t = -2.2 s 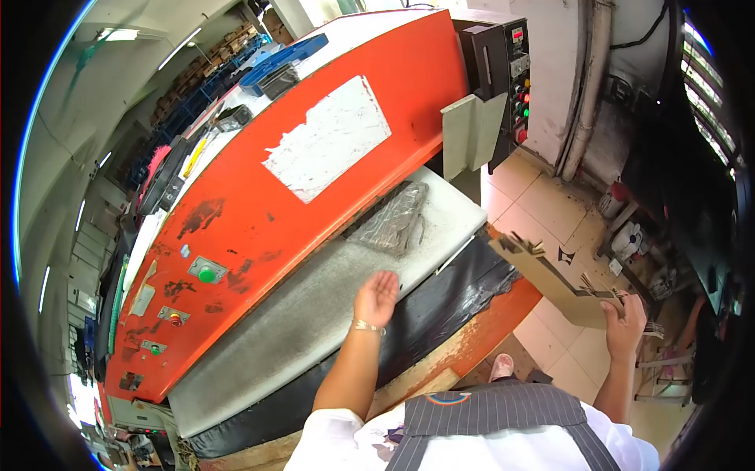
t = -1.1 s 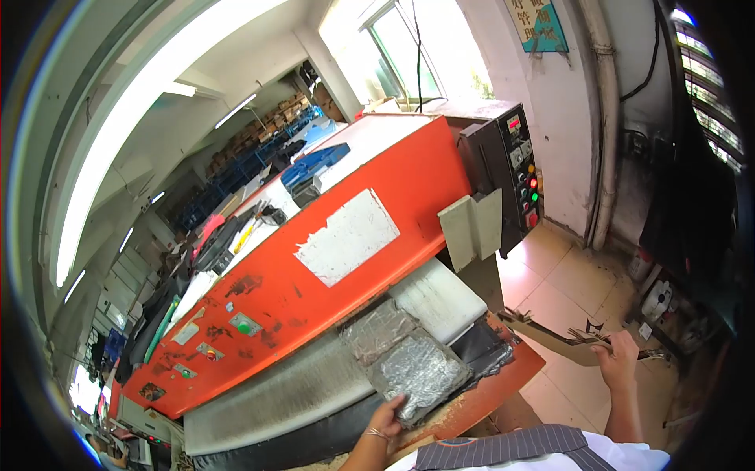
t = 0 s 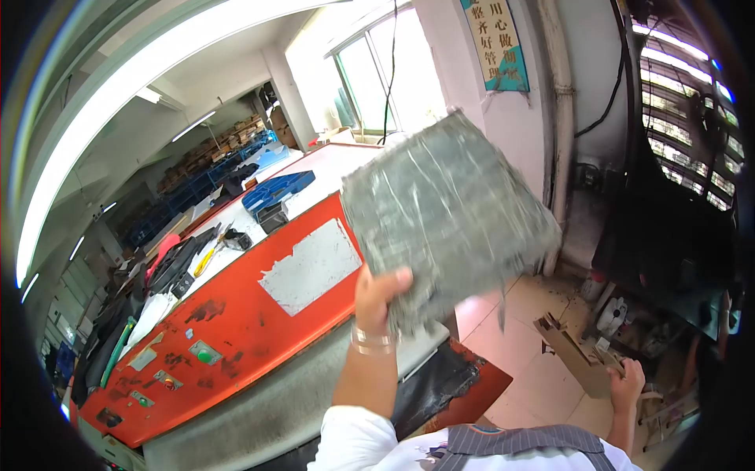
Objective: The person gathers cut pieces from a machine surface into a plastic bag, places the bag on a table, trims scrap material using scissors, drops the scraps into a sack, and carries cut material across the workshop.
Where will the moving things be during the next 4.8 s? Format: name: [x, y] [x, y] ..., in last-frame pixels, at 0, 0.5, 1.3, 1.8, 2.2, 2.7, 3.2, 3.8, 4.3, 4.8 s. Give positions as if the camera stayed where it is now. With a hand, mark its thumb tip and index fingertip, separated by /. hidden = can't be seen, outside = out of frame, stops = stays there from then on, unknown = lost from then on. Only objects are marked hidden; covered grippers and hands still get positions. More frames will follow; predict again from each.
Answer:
gray plastic-wrapped flat pad: [448, 218] [367, 161] [369, 170] [328, 163] hidden hidden hidden hidden hidden hidden
black and tan cut sheet offcuts: [582, 364] [568, 379] [558, 381] [569, 395] [594, 375] [615, 332] [587, 275] [546, 211] [489, 190] [413, 190]
left hand: [403, 276]/[404, 239] [350, 159]/[359, 155] [402, 183]/[394, 161] [360, 154]/[346, 152] [472, 233]/[468, 221] [533, 270]/[526, 268] [549, 279]/[543, 282] [509, 220]/[526, 227] [465, 195]/[474, 197] [411, 196]/[412, 197]
right hand: [610, 373]/[622, 365] [596, 386]/[608, 378] [581, 383]/[591, 377] [590, 400]/[601, 394] [622, 380]/[629, 381] [637, 341]/[640, 341] [608, 279]/[612, 276] [564, 203]/[562, 199] [507, 186]/[505, 184] [450, 187]/[448, 187]

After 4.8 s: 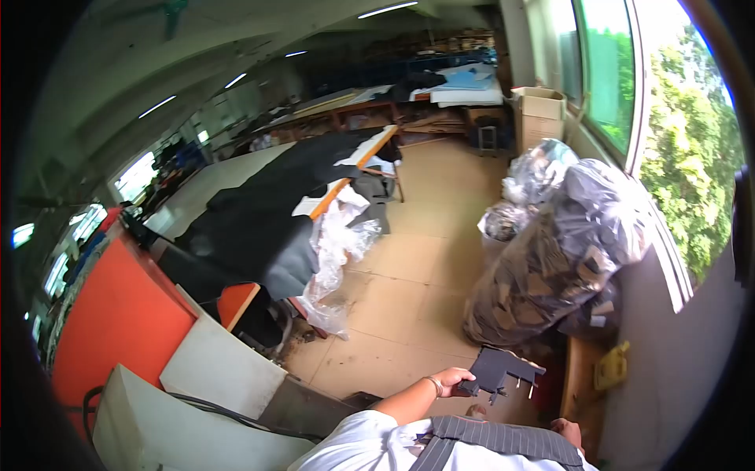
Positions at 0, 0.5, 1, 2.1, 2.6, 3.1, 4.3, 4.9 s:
black and tan cut sheet offcuts: [498, 370] [361, 270] [430, 157] [429, 116] [457, 98] [483, 96] [492, 120] [489, 118]
left hand: [473, 379]/[477, 381] [371, 296]/[371, 293] [422, 184]/[426, 186] [427, 127]/[429, 128] [456, 106]/[458, 107] [486, 102]/[485, 106] [487, 126]/[489, 128] [487, 130]/[485, 130]
right hand: [551, 430]/[554, 424] [443, 248]/[443, 246] [434, 179]/[439, 194] [483, 169]/[488, 173] [490, 128]/[492, 130] [488, 137]/[490, 141] [472, 124]/[470, 127] [463, 127]/[462, 133]

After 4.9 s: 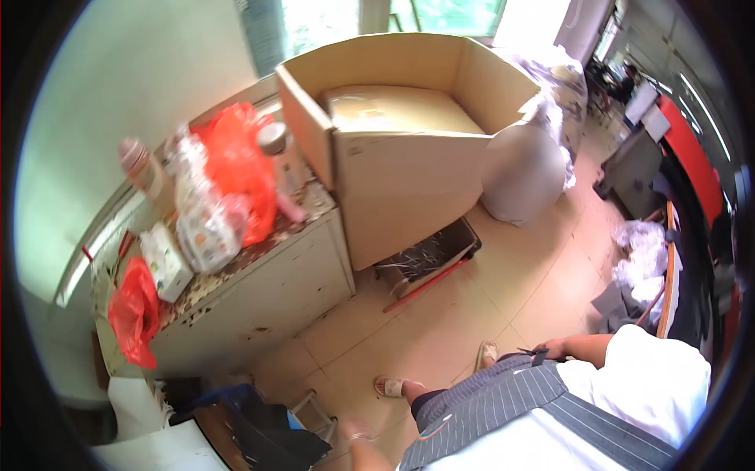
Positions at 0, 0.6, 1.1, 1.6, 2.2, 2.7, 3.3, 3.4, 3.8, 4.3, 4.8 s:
left hand: [341, 412]/[348, 415] [518, 280]/[514, 286] [569, 206]/[563, 207] [608, 156]/[603, 156] [585, 145]/[582, 148] [595, 109]/[592, 111] [575, 101]/[572, 101] [576, 97]/[573, 97] [590, 91]/[589, 91] [611, 100]/[611, 102] [624, 111]/[623, 112]
right hand: [531, 363]/[531, 354] [591, 300]/[588, 297] [624, 278]/[623, 279] [644, 250]/[643, 250] [666, 100]/[665, 102] [647, 79]/[647, 77] [627, 62]/[626, 62] [625, 59]/[624, 60] [626, 61]/[625, 61] [638, 74]/[637, 75] [655, 108]/[656, 110]

